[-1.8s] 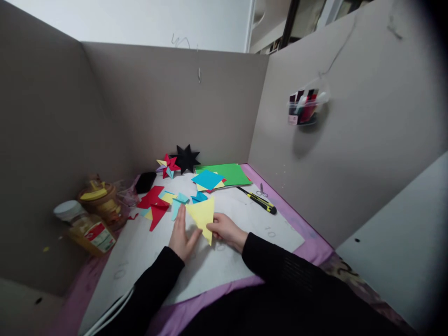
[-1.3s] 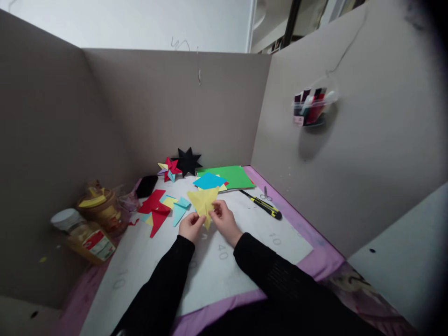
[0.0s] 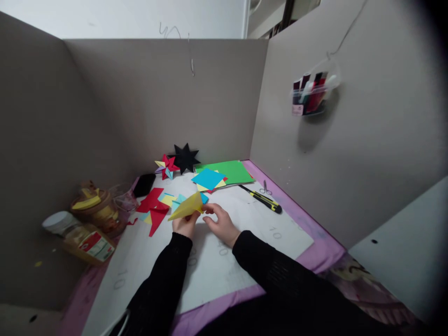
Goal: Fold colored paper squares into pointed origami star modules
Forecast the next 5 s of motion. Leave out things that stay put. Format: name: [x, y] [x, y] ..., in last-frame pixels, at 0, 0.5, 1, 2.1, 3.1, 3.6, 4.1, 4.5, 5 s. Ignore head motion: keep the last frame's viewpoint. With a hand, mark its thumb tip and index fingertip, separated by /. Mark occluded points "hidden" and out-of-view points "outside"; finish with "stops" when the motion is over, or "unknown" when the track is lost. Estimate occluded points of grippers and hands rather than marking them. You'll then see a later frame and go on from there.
yellow origami paper: [190, 206] [185, 205] [181, 205] [178, 206] [206, 196] [208, 198] [221, 192] [206, 203] [203, 209]
left hand: [200, 211]/[197, 207] [201, 210]/[200, 210] [202, 209]/[199, 212] [194, 207]/[192, 210] [209, 220]/[205, 226] [208, 225]/[200, 231] [205, 218]/[205, 218] [204, 216]/[202, 206] [203, 216]/[201, 213]
right hand: [206, 219]/[203, 208] [208, 212]/[208, 212] [204, 216]/[208, 219] [200, 225]/[205, 230] [209, 211]/[214, 217] [235, 188]/[234, 190] [216, 202]/[220, 209] [210, 210]/[209, 215] [209, 211]/[204, 208]

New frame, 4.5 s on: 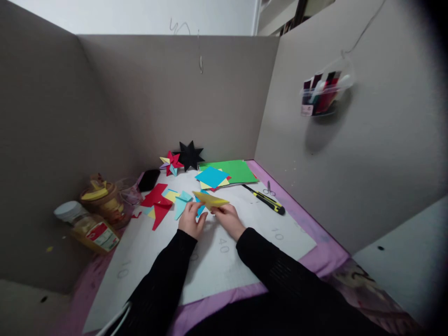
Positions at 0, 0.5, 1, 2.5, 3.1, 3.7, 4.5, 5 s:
yellow origami paper: [209, 200] [205, 205] [206, 207] [214, 196] [218, 195] [218, 195] [225, 193] [217, 194]
left hand: [206, 213]/[205, 203] [205, 212]/[204, 209] [202, 210]/[203, 210] [205, 212]/[206, 209] [208, 214]/[207, 206] [206, 211]/[207, 208] [209, 213]/[207, 217] [211, 217]/[208, 220]

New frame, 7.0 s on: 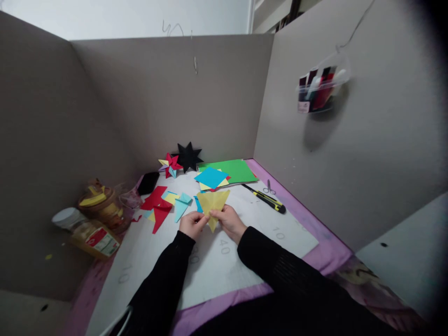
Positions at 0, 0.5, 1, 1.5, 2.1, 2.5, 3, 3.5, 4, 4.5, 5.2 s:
yellow origami paper: [214, 203] [215, 206] [212, 206] [210, 204] [196, 197] [201, 191] [192, 199] [195, 199] [194, 199] [194, 197] [199, 215]
left hand: [208, 216]/[206, 223] [209, 217]/[205, 224] [207, 215]/[204, 222] [204, 213]/[202, 220] [194, 206]/[193, 213] [207, 214]/[205, 219] [185, 202]/[183, 205] [189, 204]/[186, 202] [202, 211]/[200, 213] [200, 210]/[197, 218] [170, 200]/[192, 199]
right hand: [210, 212]/[209, 207] [213, 207]/[213, 205] [210, 211]/[208, 208] [206, 216]/[206, 216] [202, 225]/[208, 227] [207, 219]/[210, 222] [204, 227]/[209, 227] [205, 226]/[210, 226] [203, 220]/[211, 224] [204, 219]/[209, 222] [221, 210]/[224, 210]

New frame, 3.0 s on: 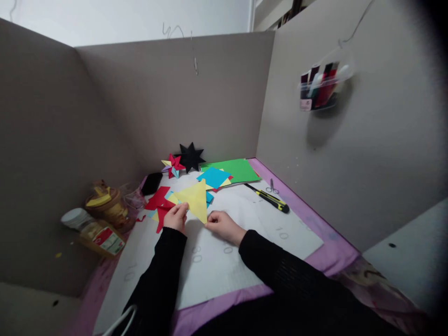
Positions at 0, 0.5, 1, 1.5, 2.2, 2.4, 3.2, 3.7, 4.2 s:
yellow origami paper: [195, 199] [197, 199] [196, 199] [196, 198] [201, 215] [215, 222] [211, 214] [213, 203] [213, 202]
left hand: [188, 203]/[186, 205] [191, 204]/[189, 203] [204, 211]/[202, 213] [202, 210]/[199, 217] [173, 200]/[194, 199] [197, 213]/[206, 209] [197, 212]/[199, 202] [200, 216]/[199, 212] [200, 211]/[197, 214]
right hand: [206, 227]/[211, 227] [208, 226]/[212, 226] [206, 220]/[213, 224] [207, 219]/[211, 222] [223, 210]/[226, 210] [224, 203]/[229, 205] [218, 215]/[214, 213] [219, 210]/[220, 208] [219, 207]/[222, 209]

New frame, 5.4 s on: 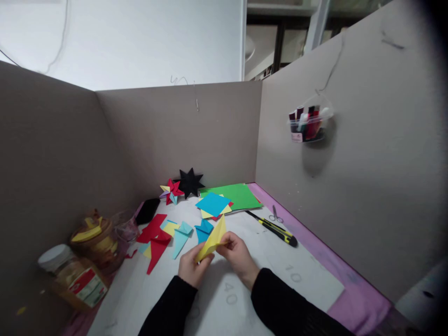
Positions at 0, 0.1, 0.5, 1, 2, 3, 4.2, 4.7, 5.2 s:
yellow origami paper: [214, 239] [214, 239] [219, 236] [221, 233] [211, 248] [210, 238] [214, 237] [211, 241] [211, 242]
left hand: [211, 254]/[210, 243] [212, 254]/[211, 244] [211, 251]/[211, 254] [212, 253]/[208, 246] [208, 252]/[207, 250] [206, 249]/[198, 242] [210, 252]/[208, 254] [208, 250]/[204, 249] [204, 248]/[202, 248]
right hand: [216, 246]/[224, 246] [217, 245]/[224, 245] [222, 240]/[229, 229] [227, 236]/[234, 227] [216, 252]/[220, 232] [218, 248]/[220, 236] [222, 242]/[221, 241] [221, 246]/[221, 249] [223, 246]/[222, 251]

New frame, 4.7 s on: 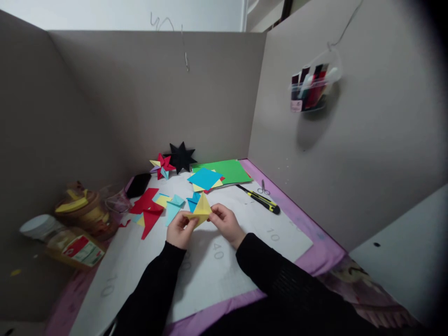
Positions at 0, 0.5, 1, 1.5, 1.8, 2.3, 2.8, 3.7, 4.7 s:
yellow origami paper: [200, 210] [200, 211] [200, 210] [198, 212] [197, 212] [200, 209] [206, 203] [205, 204] [211, 203]
left hand: [197, 218]/[193, 217] [193, 216]/[191, 217] [192, 216]/[189, 216] [198, 216]/[187, 208] [198, 217]/[188, 209] [202, 220]/[193, 211] [200, 219]/[193, 215] [195, 214]/[182, 213] [204, 220]/[200, 222]

